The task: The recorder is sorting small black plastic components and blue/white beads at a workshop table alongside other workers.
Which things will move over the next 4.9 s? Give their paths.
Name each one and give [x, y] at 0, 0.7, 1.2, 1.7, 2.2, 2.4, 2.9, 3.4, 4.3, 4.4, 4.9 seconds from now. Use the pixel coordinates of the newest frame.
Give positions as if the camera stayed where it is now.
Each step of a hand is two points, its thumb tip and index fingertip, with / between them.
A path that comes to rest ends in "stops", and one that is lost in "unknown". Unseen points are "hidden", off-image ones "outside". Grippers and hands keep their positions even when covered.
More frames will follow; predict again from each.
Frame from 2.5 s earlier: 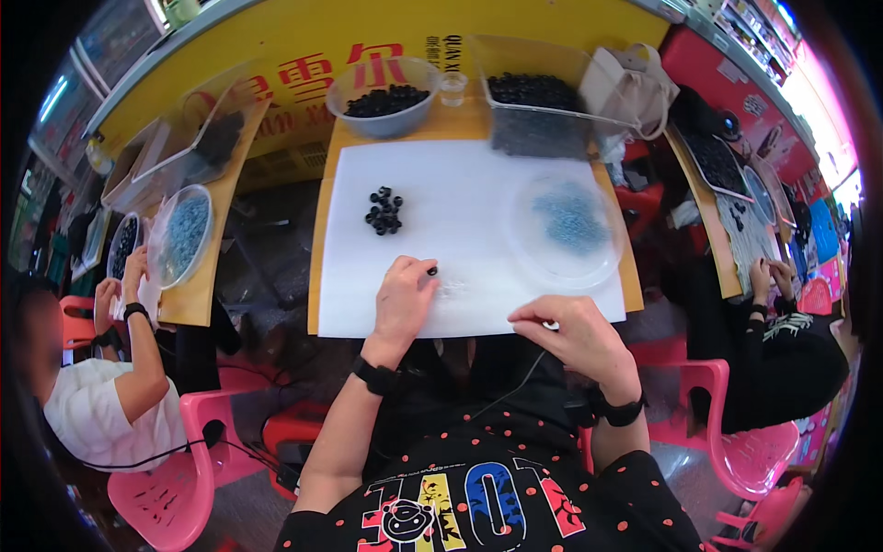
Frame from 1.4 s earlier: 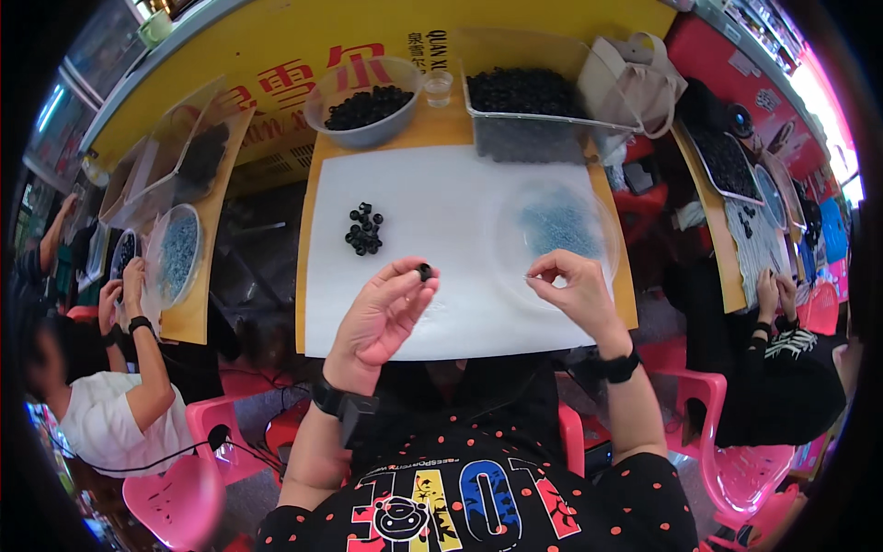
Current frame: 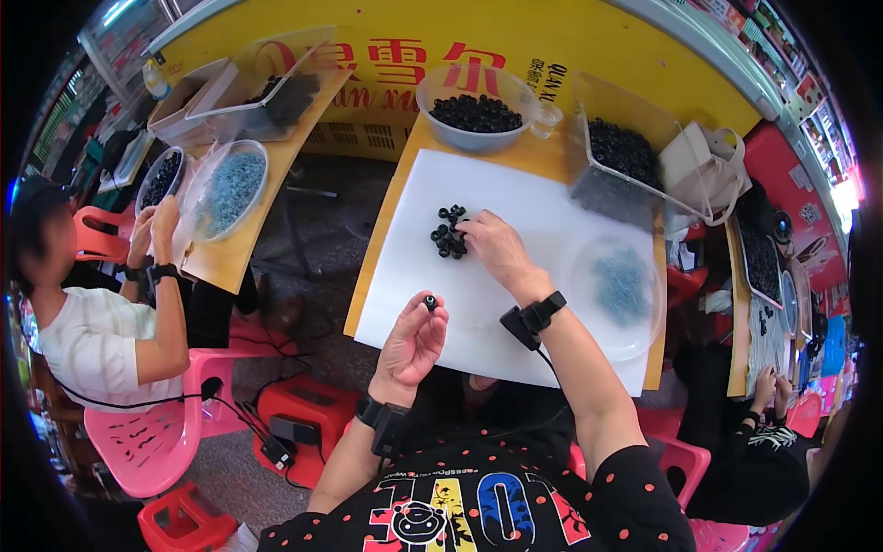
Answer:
black plastic ring cap: [430, 301] [458, 306] [489, 320] [487, 318] [488, 322] [491, 328] [495, 347] [489, 327] hidden hidden [506, 309]
small black plastic plug: hidden [493, 278] [501, 321] [499, 323] [496, 326] [496, 333] hidden hidden hidden hidden hidden
left hand: [419, 307]/[424, 292] [447, 311]/[450, 296] [480, 326]/[484, 309] [479, 324]/[481, 307] [478, 325]/[486, 308] [480, 331]/[490, 307] [488, 347]/[492, 311] [484, 328]/[482, 296] [492, 328]/[487, 294] [489, 325]/[485, 294] [494, 311]/[487, 286]
right hand: [469, 238]/[464, 233] [497, 284]/[493, 277] [507, 330]/[508, 313] [506, 331]/[508, 315] [499, 338]/[504, 323] [495, 346]/[499, 318] [492, 363]/[487, 334] [488, 340]/[487, 316] [470, 261]/[466, 234] [477, 260]/[471, 235] [519, 309]/[518, 289]

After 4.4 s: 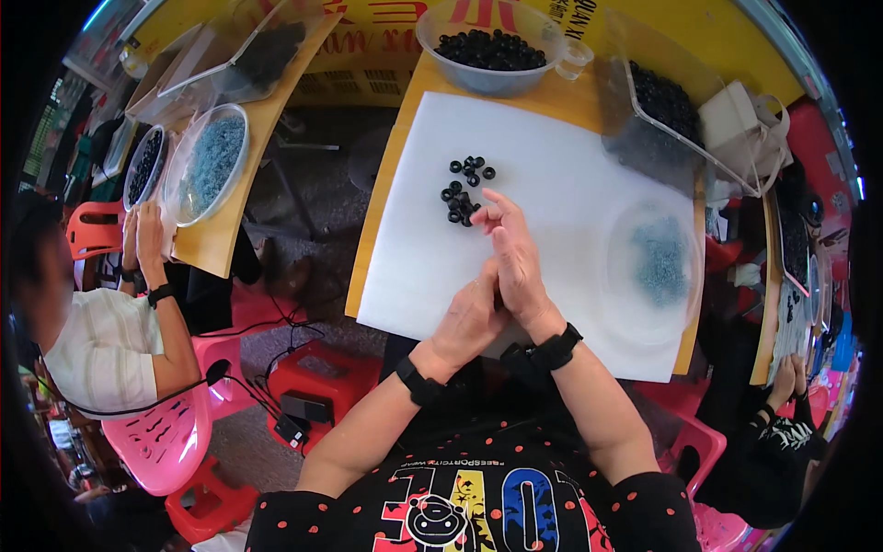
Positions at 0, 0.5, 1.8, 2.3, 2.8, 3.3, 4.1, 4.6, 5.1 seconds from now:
black plastic ring cap: hidden hidden [488, 289] [476, 294] [475, 293] [481, 292] [540, 314] [467, 283] [339, 284]
left hand: [510, 300]/[505, 264] [517, 287]/[508, 254] [477, 287]/[487, 272] [464, 293]/[478, 277] [464, 292]/[477, 276] [471, 292]/[484, 276] [532, 320]/[540, 302] [454, 293]/[462, 269] [325, 295]/[327, 267]
right hand: [496, 228]/[488, 195] [547, 289]/[546, 266] [537, 307]/[540, 285] [656, 297]/[655, 277] [639, 313]/[641, 308] [625, 310]/[624, 305] [558, 331]/[561, 319] [670, 248]/[657, 228] [501, 195]/[497, 186]

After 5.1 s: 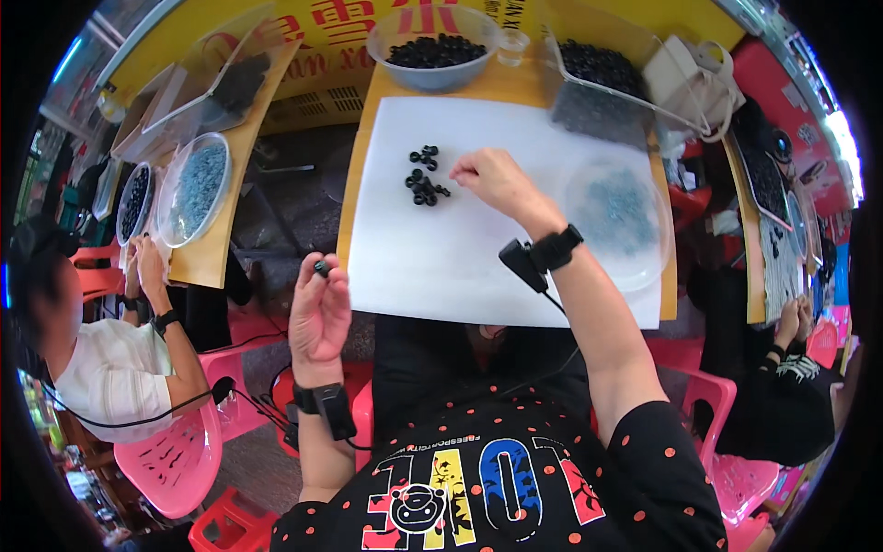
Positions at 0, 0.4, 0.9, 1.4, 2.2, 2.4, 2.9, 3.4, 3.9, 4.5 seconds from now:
black plastic ring cap: [322, 268] [257, 291] [293, 262] [442, 279] [465, 277] [473, 294] [474, 298] [638, 45] hidden hidden
small black plastic plug: [446, 192] [443, 211] [437, 252] [445, 277] [471, 285] hidden hidden hidden hidden hidden
left hand: [310, 280]/[310, 254] [248, 300]/[247, 278] [279, 273]/[284, 251] [430, 286]/[434, 267] [454, 283]/[461, 260] [462, 291]/[469, 257] [460, 301]/[469, 270] [431, 242]/[453, 235] [409, 240]/[432, 228] [444, 250]/[450, 236]
right hand: [460, 176]/[456, 169] [463, 199]/[463, 191] [452, 254]/[439, 238] [461, 279]/[454, 261] [475, 296]/[475, 269] [471, 316]/[459, 281] [469, 315]/[456, 290] [628, 63]/[634, 35] [441, 172]/[431, 165] [489, 246]/[485, 233]

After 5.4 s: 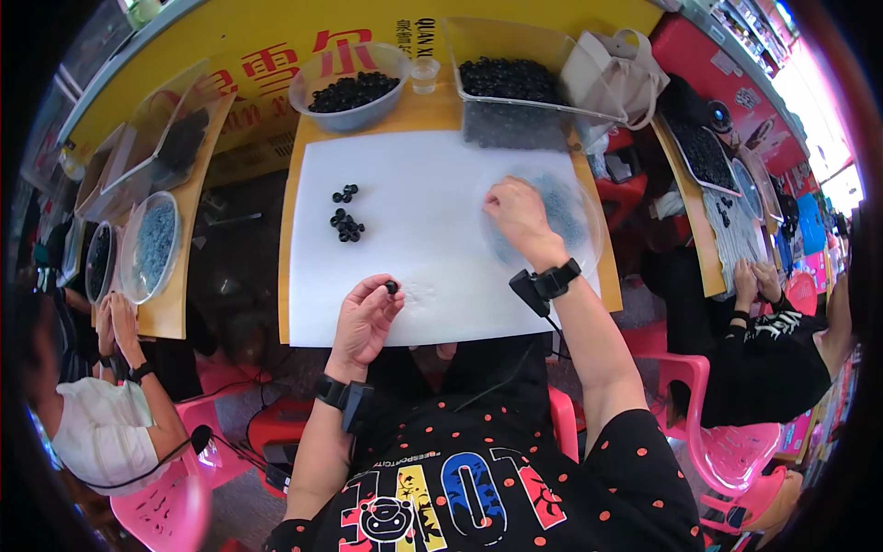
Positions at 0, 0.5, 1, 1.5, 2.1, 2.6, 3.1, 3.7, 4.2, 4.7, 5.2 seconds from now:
black plastic ring cap: [392, 287] [401, 285] [386, 289] [371, 287] [392, 283] [399, 289] [404, 293] [401, 293] [401, 295] [399, 298] [408, 304]
small black plastic plug: hidden hidden hidden [374, 224] [414, 271] [417, 287] [409, 296] [409, 297] [408, 298] [409, 300] [415, 307]
left hand: [381, 288]/[385, 277] [391, 289]/[392, 277] [379, 295]/[376, 284] [362, 293]/[363, 281] [380, 288]/[384, 275] [387, 294]/[391, 280] [393, 298]/[394, 284] [391, 297]/[395, 283] [393, 299]/[396, 284] [392, 300]/[395, 287] [398, 309]/[402, 290]
right hand: [491, 205]/[494, 206] [415, 282]/[415, 273] [400, 280]/[393, 270] [378, 232]/[381, 224] [419, 278]/[412, 259] [423, 295]/[417, 280] [416, 301]/[410, 285] [415, 302]/[410, 286] [415, 303]/[411, 288] [417, 305]/[414, 289] [419, 317]/[414, 297]

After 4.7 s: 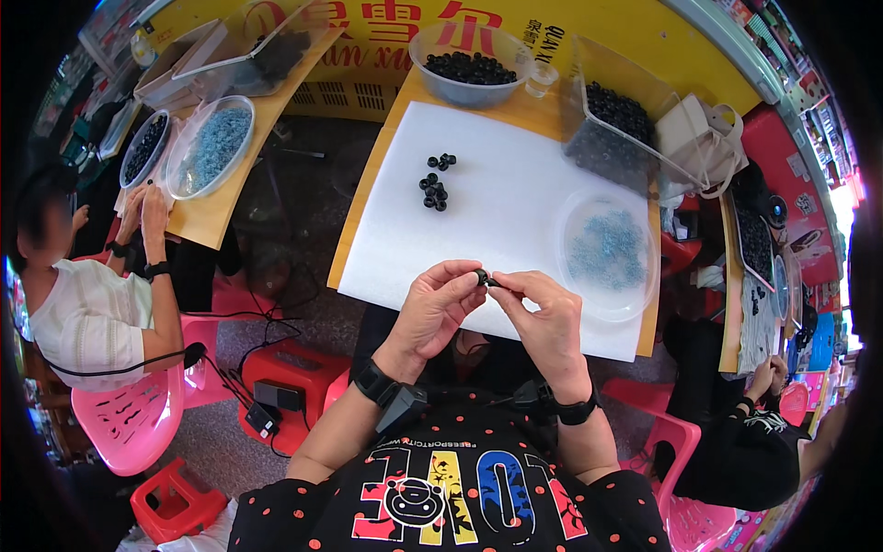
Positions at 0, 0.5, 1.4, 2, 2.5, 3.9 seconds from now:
black plastic ring cap: [480, 277] [485, 286] [486, 299] [486, 277] hidden [678, 212]
left hand: [470, 277]/[476, 266] [474, 288]/[481, 271] [477, 297]/[483, 269] [485, 284]/[485, 238] [480, 285]/[480, 268] [443, 167]/[443, 157]
right hand: [497, 290]/[500, 274] [491, 302]/[492, 281] [480, 313]/[478, 287] [495, 274]/[497, 240] [461, 222]/[462, 188] [658, 194]/[667, 172]

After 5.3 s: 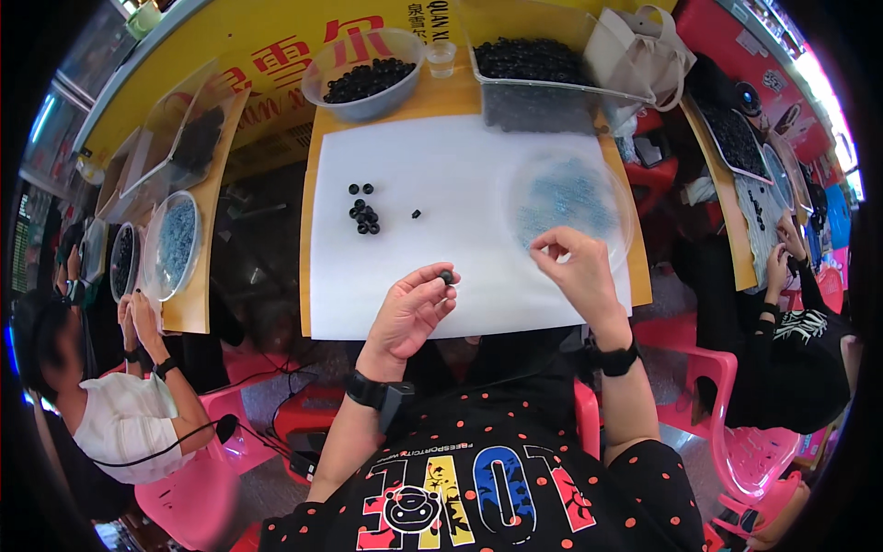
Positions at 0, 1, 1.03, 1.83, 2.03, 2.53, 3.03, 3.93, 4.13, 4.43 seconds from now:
black plastic ring cap: [447, 277] [437, 285] [436, 286] [442, 316] [411, 290] [395, 275] [410, 273] [414, 281] [416, 282] [421, 288]
small black plastic plug: [417, 214] [417, 214] [417, 214] [417, 214] [417, 214] [416, 228] [413, 276] [421, 284] [424, 284] [428, 293]
tiny pale blue bead: [531, 250] [451, 279] [451, 280] [419, 288] [411, 290] [395, 275] [410, 273] hidden hidden hidden
left hand: [436, 281]/[446, 264] [425, 287]/[430, 273] [425, 287]/[431, 273] [429, 315]/[443, 301] [400, 293]/[409, 278] [386, 279]/[394, 266] [398, 279]/[403, 268] [404, 287]/[408, 273] [406, 288]/[410, 273] [412, 291]/[415, 274]
right hand: [540, 255]/[541, 249] [466, 287]/[461, 275] [466, 288]/[461, 276] [444, 326]/[430, 284] [428, 239]/[418, 219] [424, 232]/[423, 227] [422, 284]/[419, 269] [428, 290]/[428, 279] [430, 291]/[432, 283] [428, 299]/[424, 278]

